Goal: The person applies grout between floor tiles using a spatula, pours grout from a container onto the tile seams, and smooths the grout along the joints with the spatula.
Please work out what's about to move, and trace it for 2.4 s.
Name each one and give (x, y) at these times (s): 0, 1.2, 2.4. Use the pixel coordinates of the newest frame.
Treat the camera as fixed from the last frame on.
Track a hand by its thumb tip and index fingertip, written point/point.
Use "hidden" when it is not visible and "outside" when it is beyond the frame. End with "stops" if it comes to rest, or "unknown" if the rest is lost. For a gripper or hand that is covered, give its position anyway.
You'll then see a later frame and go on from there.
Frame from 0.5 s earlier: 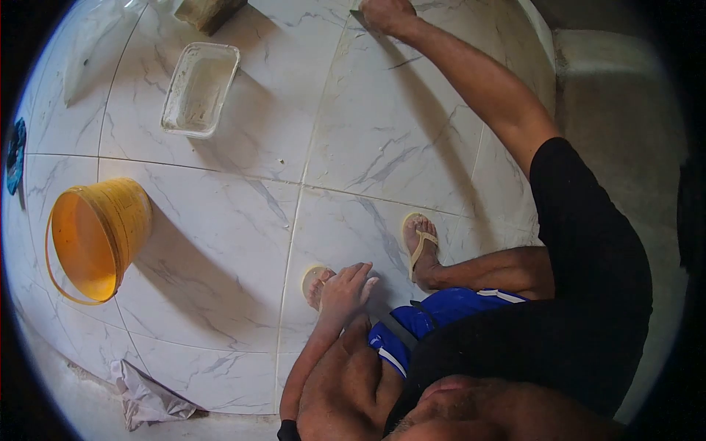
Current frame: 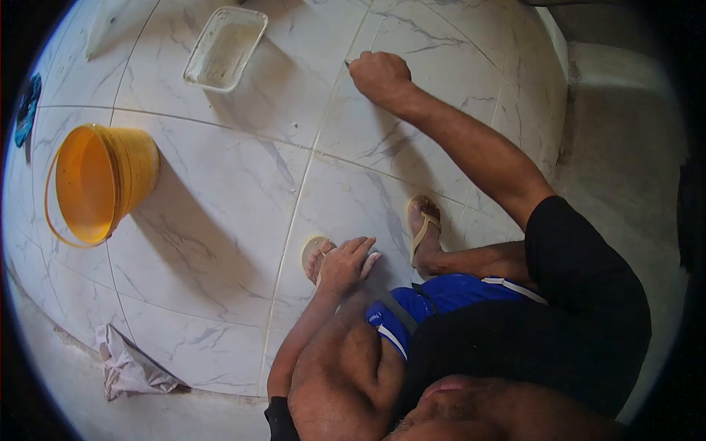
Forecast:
metal putty spatula: (350, 64) (341, 148) outside
right hand: (364, 75)/(365, 74) (360, 146)/(347, 142) outside

